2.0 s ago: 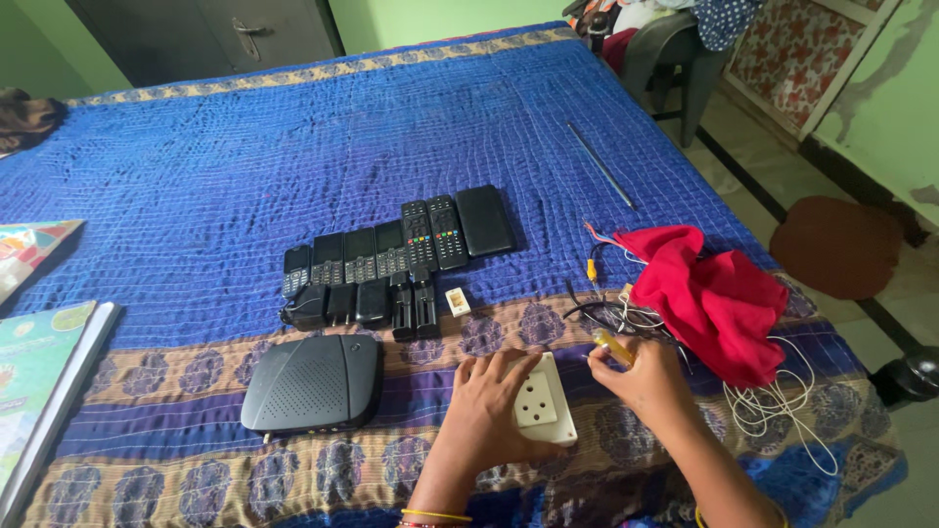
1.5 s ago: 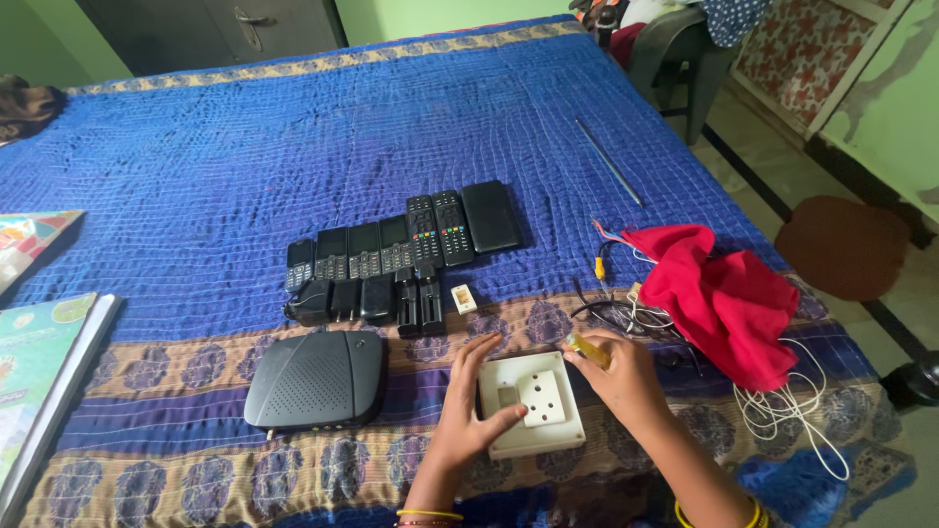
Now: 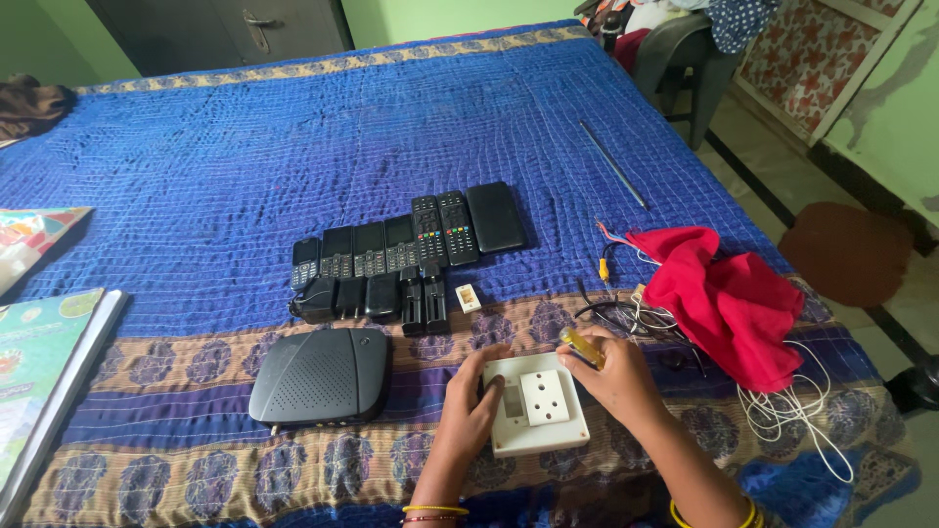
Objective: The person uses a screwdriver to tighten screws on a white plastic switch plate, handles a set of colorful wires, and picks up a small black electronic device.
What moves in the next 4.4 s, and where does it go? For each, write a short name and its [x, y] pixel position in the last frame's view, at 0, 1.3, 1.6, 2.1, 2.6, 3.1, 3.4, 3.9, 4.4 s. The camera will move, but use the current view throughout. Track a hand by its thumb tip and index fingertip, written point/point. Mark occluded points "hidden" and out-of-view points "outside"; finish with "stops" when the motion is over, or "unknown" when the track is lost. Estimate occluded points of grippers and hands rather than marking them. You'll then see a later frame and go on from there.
white plastic switch plate box: [534, 403] [535, 402] [534, 403] [535, 403] [537, 404] [553, 398] [545, 397] [542, 406] [537, 406]
yellow-handled screwdriver: [580, 349] [574, 355] [575, 356] [573, 357] [629, 343] [621, 323] [630, 339] [616, 417] [597, 431]
left hand: [500, 378]/[506, 349] [500, 378]/[506, 351] [501, 378]/[507, 353] [500, 380]/[507, 352] [505, 375]/[509, 349] [610, 441]/[570, 334] [535, 474]/[509, 347] [512, 475]/[476, 358] [510, 477]/[481, 363]
right hand: [562, 357]/[566, 350] [566, 360]/[566, 338] [563, 361]/[563, 338] [567, 365]/[563, 339] [605, 337]/[609, 319] [613, 344]/[608, 336] [618, 348]/[610, 350] [597, 425]/[601, 402] [594, 438]/[591, 404]

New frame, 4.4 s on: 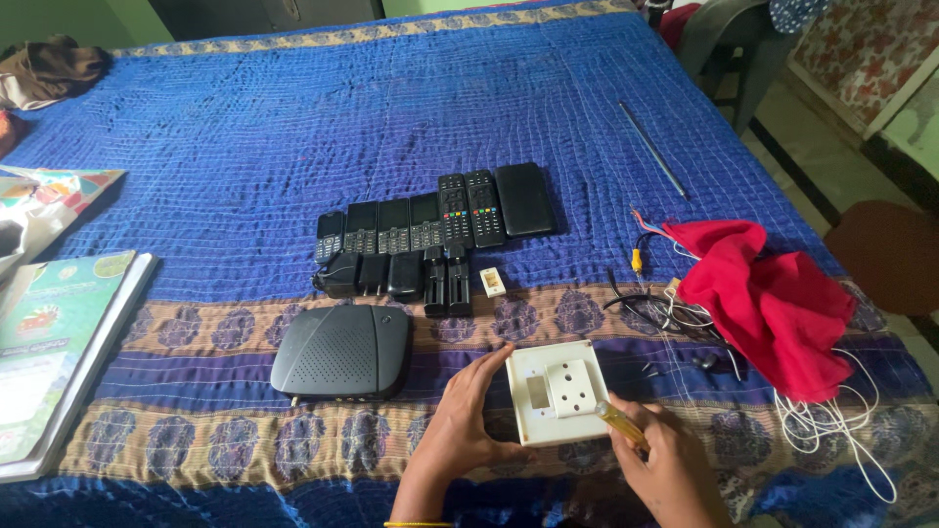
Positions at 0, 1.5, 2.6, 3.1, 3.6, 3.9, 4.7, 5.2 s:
yellow-handled screwdriver: [619, 422] [671, 335] [639, 332] [645, 332] [627, 321] [608, 306] [614, 308] [616, 305]
left hand: [527, 462]/[504, 346] [630, 429]/[574, 332] [626, 424]/[573, 333] [621, 412]/[578, 333] [580, 346]/[586, 326] [616, 288]/[629, 254] [629, 305]/[618, 280] [622, 298]/[632, 270]
right hand: [615, 430]/[614, 395] [639, 332]/[642, 329] [613, 336]/[615, 332] [617, 337]/[620, 333] [606, 328]/[616, 325] [594, 314]/[604, 309] [598, 322]/[598, 284] [600, 320]/[603, 286]

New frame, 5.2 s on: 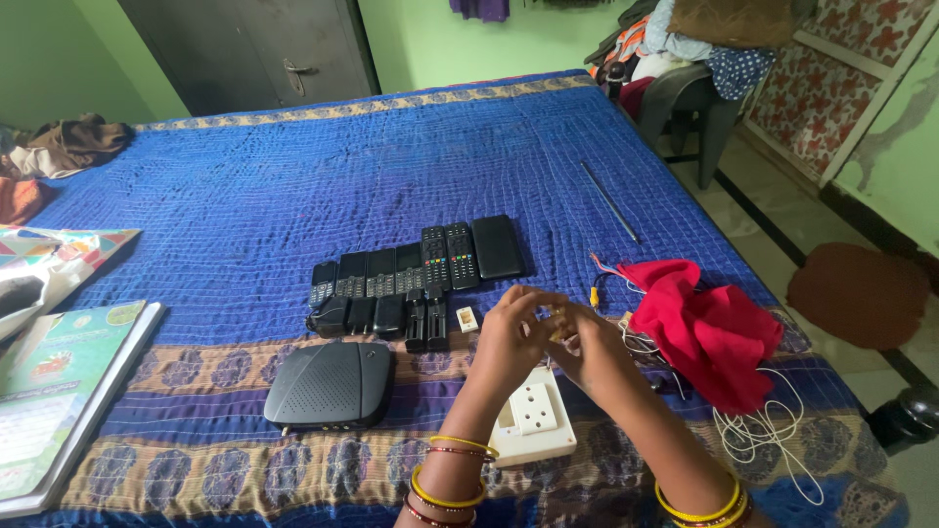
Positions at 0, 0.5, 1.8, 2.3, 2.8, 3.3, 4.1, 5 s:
left hand: [557, 321]/[564, 297] [560, 321]/[562, 304] [558, 375]/[540, 333] [576, 445]/[522, 353] stops
right hand: [547, 343]/[548, 314] [548, 341]/[551, 319] [552, 342]/[552, 322] [544, 338]/[557, 330] [540, 337]/[547, 322] [538, 340]/[549, 334] [527, 339]/[551, 332] [534, 347]/[560, 339]

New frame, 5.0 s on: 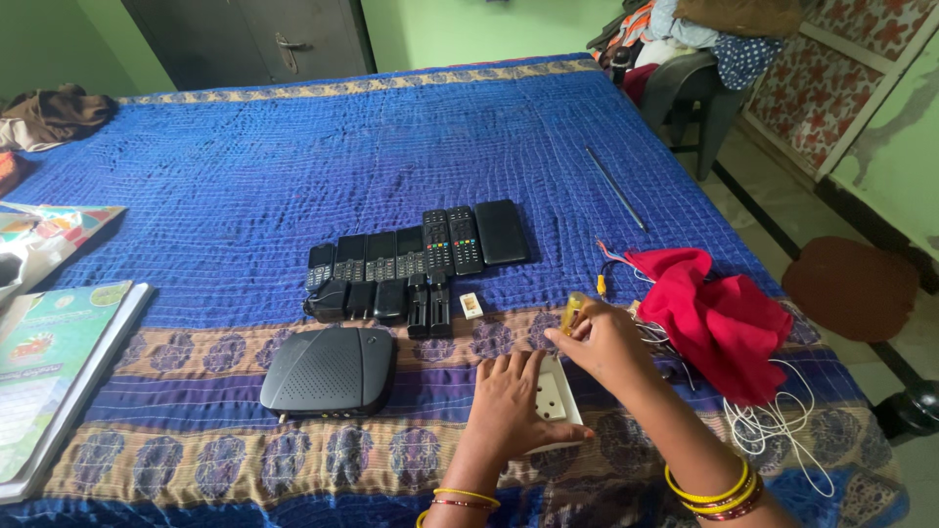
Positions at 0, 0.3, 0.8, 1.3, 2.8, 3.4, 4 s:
left hand: [591, 445]/[532, 348] [591, 445]/[532, 348] [587, 442]/[533, 350] [598, 334]/[576, 305] [577, 316]/[577, 281] [585, 321]/[574, 287] [574, 315]/[564, 281]
right hand: [547, 337]/[573, 329] [546, 330]/[562, 325] [555, 330]/[572, 334] [550, 338]/[556, 329] [557, 330]/[566, 308] [556, 334]/[573, 319] [557, 333]/[562, 315]

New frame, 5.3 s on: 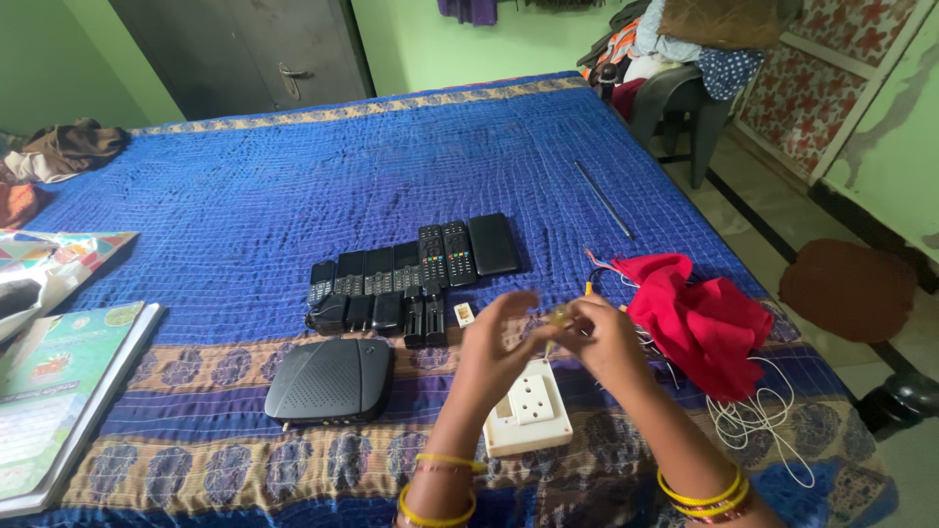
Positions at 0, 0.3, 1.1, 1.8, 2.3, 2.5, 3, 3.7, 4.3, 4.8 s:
white plastic switch plate box: [524, 408] [524, 408] [502, 392] [499, 387] [504, 384] [507, 385] [512, 386] [518, 386] stops
yellow-handled screwdriver: [556, 326] [638, 342] [590, 382] [590, 398] [595, 398] [598, 398] [597, 394] [599, 385] [603, 383] [597, 389]
left hand: [555, 341]/[541, 306] [508, 386]/[471, 354] [487, 393]/[453, 366] [498, 406]/[469, 361] [503, 402]/[475, 358] [503, 404]/[477, 361] [511, 407]/[489, 362] [520, 408]/[502, 361] stops
right hand: [548, 337]/[563, 322] [631, 350]/[635, 337] [596, 412]/[590, 390] [590, 410]/[592, 383] [594, 410]/[595, 382] [598, 409]/[599, 382] [600, 404]/[604, 383] [595, 392]/[602, 379] [603, 394]/[613, 383] [588, 398]/[600, 377]

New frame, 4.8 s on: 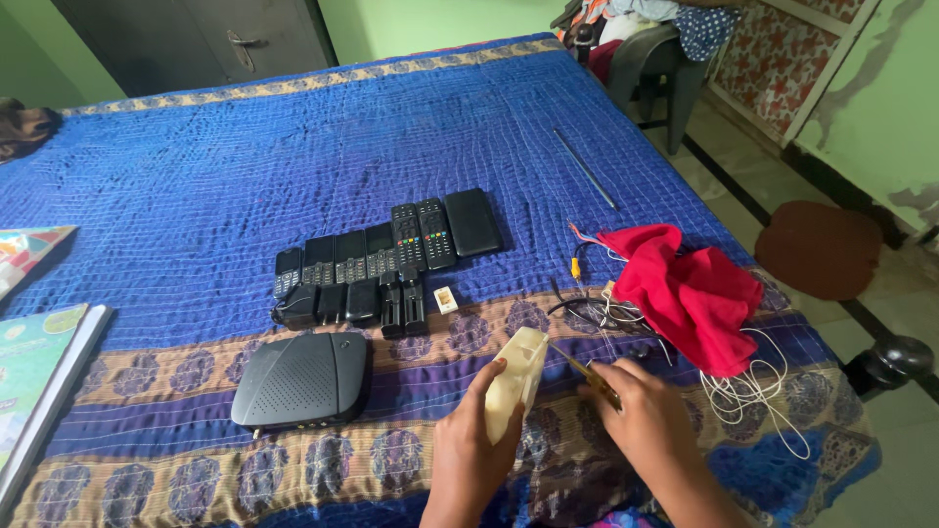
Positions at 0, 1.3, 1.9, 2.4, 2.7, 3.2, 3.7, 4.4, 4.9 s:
white plastic switch plate box: [514, 383] [509, 387] [487, 389] [492, 402] stops
yellow-handled screwdriver: [593, 378] [599, 372] [611, 371] [613, 363] [613, 371] [613, 373] [574, 404] [650, 370] [608, 378]
left hand: [518, 407]/[497, 359] [515, 417]/[499, 373] [491, 394]/[457, 360] [485, 419]/[435, 380] [528, 473]/[449, 373] [534, 465]/[460, 385] [515, 466]/[434, 388] [516, 465]/[457, 395] [524, 462]/[452, 392]
right hand: [584, 389]/[595, 365] [589, 358]/[579, 378] [608, 387]/[606, 379] [605, 372]/[616, 359] [604, 378]/[613, 366] [599, 381]/[608, 371] [552, 402]/[547, 377] [632, 370]/[634, 358] [595, 381]/[607, 373]

